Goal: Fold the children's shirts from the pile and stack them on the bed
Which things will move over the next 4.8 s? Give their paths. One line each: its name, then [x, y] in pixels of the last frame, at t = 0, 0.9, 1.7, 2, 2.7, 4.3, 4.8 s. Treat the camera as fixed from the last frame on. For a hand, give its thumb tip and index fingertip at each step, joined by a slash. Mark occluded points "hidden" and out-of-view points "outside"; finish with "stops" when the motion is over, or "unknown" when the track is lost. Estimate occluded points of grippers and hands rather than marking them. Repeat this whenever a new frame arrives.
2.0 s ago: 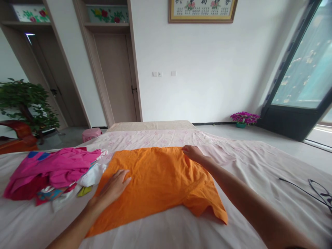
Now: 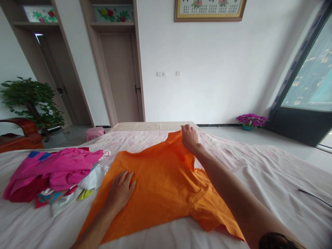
orange children's T-shirt: [155, 185] [158, 187] [158, 185] [159, 185] [161, 188] [159, 178] [158, 175]
left hand: [134, 182]/[133, 174] [131, 185]/[133, 177] [133, 177]/[133, 170] [132, 181]/[132, 169] [105, 227]/[116, 205] [105, 175]/[108, 173] [112, 176]/[109, 172]
right hand: [181, 141]/[178, 136] [238, 231]/[218, 222] [208, 174]/[204, 172] [208, 174]/[205, 172] [226, 195]/[219, 190] [211, 169]/[210, 172] [208, 163]/[211, 169]

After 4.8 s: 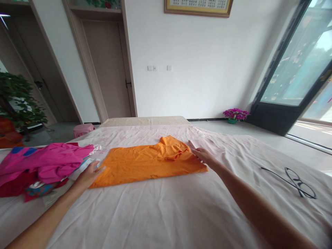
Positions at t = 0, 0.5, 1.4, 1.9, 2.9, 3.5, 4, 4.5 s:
orange children's T-shirt: [147, 163] [149, 169] [147, 172] [147, 172] [148, 172] [148, 174] [150, 174] [149, 177]
left hand: [103, 166]/[100, 164] [96, 180]/[96, 171] [115, 187]/[121, 178] [117, 188]/[116, 174] unknown
right hand: [191, 150]/[194, 155] [203, 169]/[202, 164] [178, 175]/[174, 164] [181, 172]/[183, 161] [180, 153]/[179, 154] [178, 144]/[177, 142] [180, 142]/[179, 143] unknown

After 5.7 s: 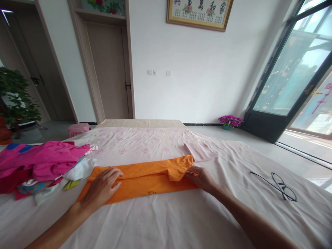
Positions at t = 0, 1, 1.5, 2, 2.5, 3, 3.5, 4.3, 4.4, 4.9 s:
left hand: [118, 181]/[122, 177] [171, 181]/[175, 181] [165, 181]/[172, 177] [165, 176]/[169, 174] [166, 171]/[167, 170] [166, 173]/[170, 172] [167, 180]/[172, 180] [155, 171]/[161, 172] [150, 175]/[154, 176] [102, 173]/[104, 173]
right hand: [187, 174]/[186, 177] [190, 160]/[187, 159] [192, 161]/[192, 160] [191, 174]/[188, 166] [188, 175]/[186, 175] [191, 168]/[188, 168] [192, 171]/[189, 170] [181, 165]/[180, 157] [182, 170]/[180, 162] [165, 180]/[162, 168]

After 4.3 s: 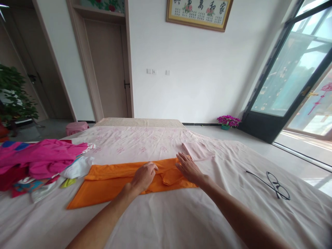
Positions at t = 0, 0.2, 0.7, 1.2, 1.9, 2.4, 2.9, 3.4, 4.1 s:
orange children's T-shirt: [144, 178] [144, 178] [144, 178] [144, 178] [144, 178] [141, 177] [141, 178] [150, 177] [161, 174]
left hand: [152, 169]/[159, 171] [147, 173]/[152, 174] [100, 171]/[101, 172] [116, 169]/[118, 165] [104, 175]/[105, 168] [91, 174]/[87, 174] [96, 173]/[92, 175] [129, 161]/[128, 160] [156, 165]/[155, 164]
right hand: [179, 164]/[177, 156] [180, 168]/[177, 161] [162, 178]/[159, 166] [161, 168]/[161, 159] [175, 163]/[176, 155] [152, 178]/[151, 165] [152, 178]/[151, 165] [163, 166]/[160, 159] [165, 166]/[162, 159]

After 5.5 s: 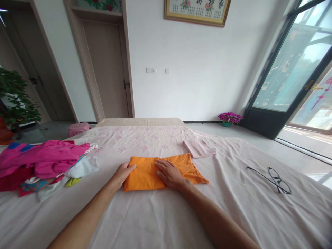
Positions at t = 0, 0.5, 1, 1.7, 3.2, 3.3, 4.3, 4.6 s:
orange children's T-shirt: [160, 173] [141, 175] [143, 175] [143, 175] [141, 175] [140, 175] [159, 170] [162, 171]
left hand: [139, 165]/[138, 167] [113, 168]/[109, 163] [143, 176]/[142, 165] [154, 193]/[159, 175] [113, 174]/[111, 173] [114, 174]/[114, 172] [148, 166]/[147, 157] [160, 170]/[156, 160]
right hand: [158, 173]/[155, 163] [161, 169]/[157, 161] [176, 158]/[173, 157] [177, 171]/[176, 172] [143, 188]/[139, 173] [142, 189]/[138, 174] [163, 160]/[161, 157] [168, 163]/[167, 160]

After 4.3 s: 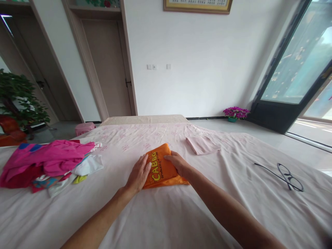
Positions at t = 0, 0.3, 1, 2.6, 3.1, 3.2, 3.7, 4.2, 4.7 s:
orange children's T-shirt: [162, 167] [165, 169] [164, 171] [164, 171] [192, 140] [198, 134] [203, 139] [203, 141] [204, 142]
left hand: [150, 163]/[149, 155] [163, 168]/[159, 157] [166, 171]/[165, 160] [147, 187]/[151, 186] [142, 179]/[146, 177] stops
right hand: [165, 158]/[163, 155] [171, 160]/[169, 157] [169, 169]/[169, 158] [170, 164]/[172, 162] [195, 133]/[195, 130] [201, 127]/[200, 124] [208, 134]/[207, 133] [210, 136]/[207, 135] [196, 136]/[197, 131]

